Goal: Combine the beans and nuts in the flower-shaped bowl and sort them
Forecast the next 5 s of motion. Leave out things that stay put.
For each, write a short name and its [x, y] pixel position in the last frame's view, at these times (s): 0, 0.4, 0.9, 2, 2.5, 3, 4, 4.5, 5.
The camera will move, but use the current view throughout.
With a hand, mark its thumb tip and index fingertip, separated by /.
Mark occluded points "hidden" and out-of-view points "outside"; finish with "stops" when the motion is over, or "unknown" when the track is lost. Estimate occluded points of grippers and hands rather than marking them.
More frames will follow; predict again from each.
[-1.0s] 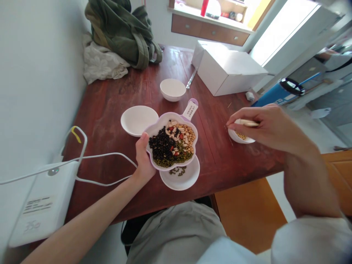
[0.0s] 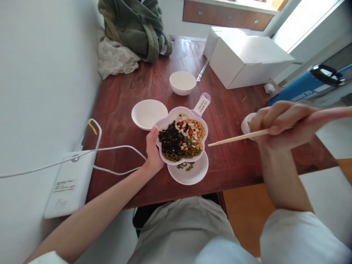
pair of wooden chopsticks: [257, 123] [249, 137] [239, 140] hidden [244, 139] [232, 132] [230, 125] [231, 125] [235, 122]

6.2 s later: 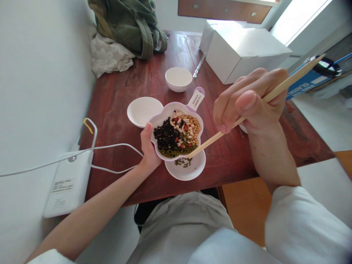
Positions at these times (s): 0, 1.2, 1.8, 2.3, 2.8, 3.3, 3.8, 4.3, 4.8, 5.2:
flower-shaped bowl of beans and nuts: [177, 131] [176, 130] [176, 130] [176, 130] [174, 129] [171, 128] [167, 126] [166, 124] [156, 114] [150, 109]
pair of wooden chopsticks: [249, 113] hidden [225, 207] [224, 208] [234, 210] [229, 162] [245, 139] [231, 118] [195, 129] [198, 123]
small white bowl: [186, 164] [186, 164] [186, 164] [186, 164] [186, 164] [184, 163] [200, 136] [204, 106] [207, 104] [207, 104]
left hand: [151, 120]/[163, 119] [151, 119]/[164, 117] [150, 120]/[163, 119] [150, 121]/[163, 120] [149, 121]/[163, 120] [143, 120]/[158, 117] [137, 118]/[154, 115] [135, 116]/[152, 114] [124, 105]/[141, 105] [119, 102]/[136, 99]

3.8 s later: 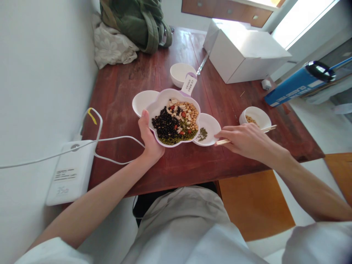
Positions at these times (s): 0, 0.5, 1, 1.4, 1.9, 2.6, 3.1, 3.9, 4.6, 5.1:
flower-shaped bowl of beans and nuts: [173, 118] [173, 116] [165, 105] [160, 99] [160, 98] [173, 105] [177, 109] [185, 108] [191, 121] [190, 129]
pair of wooden chopsticks: [246, 135] [234, 114] [197, 125] [202, 119] [198, 124] [217, 133] [209, 131] [228, 113] [224, 106] [213, 104]
small white bowl: [205, 130] [211, 100] [217, 96] stops
small white bowl: [144, 103] [144, 103] hidden hidden hidden [197, 141] [196, 146] [195, 154] stops
left hand: [146, 108]/[161, 107] [144, 106]/[160, 106] [136, 93]/[150, 95] [132, 89]/[146, 88] [132, 89]/[144, 86] [152, 100]/[160, 97] [153, 102]/[162, 98] [165, 102]/[177, 101] [168, 101]/[181, 104] [172, 110]/[177, 113]
right hand: [222, 139]/[217, 138] [210, 117]/[206, 106] [181, 131]/[180, 128] [171, 125]/[170, 124] [174, 132]/[180, 128] [209, 136]/[201, 133] [204, 133]/[192, 130] [204, 104]/[197, 104] [200, 100]/[194, 105] [193, 103]/[184, 108]

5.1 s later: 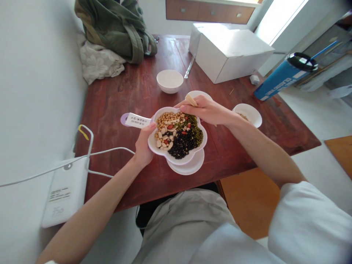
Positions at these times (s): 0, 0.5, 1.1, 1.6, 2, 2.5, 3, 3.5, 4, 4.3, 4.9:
flower-shaped bowl of beans and nuts: [178, 135] [177, 134] [172, 129] [174, 131] [175, 133] [176, 133] [179, 137] [178, 136] [178, 135] [177, 136] [175, 135]
pair of wooden chopsticks: [198, 108] [196, 107] [239, 100] [213, 121] [211, 125] [212, 123] [212, 123] [214, 124] [214, 123] [218, 119] [222, 123]
left hand: [157, 120]/[163, 121] [160, 123]/[167, 116] [153, 121]/[158, 115] [154, 121]/[161, 122] [155, 123]/[162, 122] [156, 124]/[162, 125] [160, 124]/[163, 127] [160, 124]/[163, 126] [160, 124]/[165, 126] [158, 125]/[163, 126] [156, 123]/[164, 122]
right hand: [178, 110]/[171, 115] [174, 105]/[172, 115] [273, 53]/[252, 97] [228, 95]/[217, 119] [223, 105]/[210, 122] [221, 91]/[212, 112] [224, 87]/[217, 113] [224, 89]/[219, 115] [224, 92]/[219, 116] [237, 94]/[223, 119] [240, 112]/[223, 127]

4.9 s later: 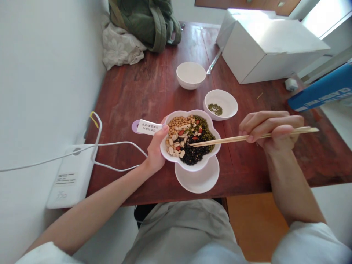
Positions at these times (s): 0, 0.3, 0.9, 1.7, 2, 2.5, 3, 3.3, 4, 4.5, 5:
pair of wooden chopsticks: [253, 137] [252, 138] [237, 140] [237, 138] [239, 141] [240, 140] [236, 141] [232, 142] [244, 138] [235, 141] [244, 138]
left hand: [171, 123]/[179, 122] [171, 124]/[179, 118] [170, 126]/[180, 113] [170, 126]/[180, 113] [172, 127]/[181, 113] [170, 126]/[177, 113] stops
right hand: [287, 129]/[253, 141] [259, 139]/[252, 136] [249, 130]/[235, 140] [257, 122]/[238, 137] [252, 125]/[237, 142] [255, 123]/[237, 140] [255, 120]/[238, 139] [254, 117]/[237, 137] [267, 122]/[243, 138] [255, 117]/[238, 138] [258, 121]/[238, 139]

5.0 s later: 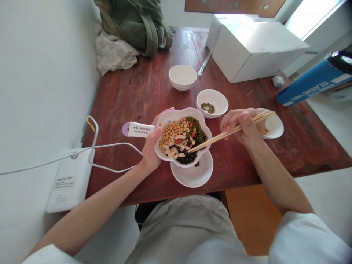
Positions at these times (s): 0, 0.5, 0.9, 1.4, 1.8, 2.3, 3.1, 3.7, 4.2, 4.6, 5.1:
pair of wooden chopsticks: [231, 131] [222, 134] [222, 137] [223, 135] [224, 135] [245, 121] [247, 119] [248, 115] [233, 120] [230, 126] [233, 135]
left hand: [162, 125]/[171, 110] [162, 124]/[171, 110] [163, 125]/[173, 111] [162, 124]/[171, 110] [162, 124]/[171, 113] [162, 122]/[171, 118] [161, 120]/[168, 122] [162, 123]/[173, 118] [159, 122]/[170, 115] [160, 122]/[171, 114] [162, 123]/[174, 115]
right hand: [241, 115]/[227, 133] [236, 111]/[225, 131] [239, 110]/[227, 132] [240, 111]/[227, 132] [250, 105]/[231, 129] [288, 88]/[252, 119] unknown

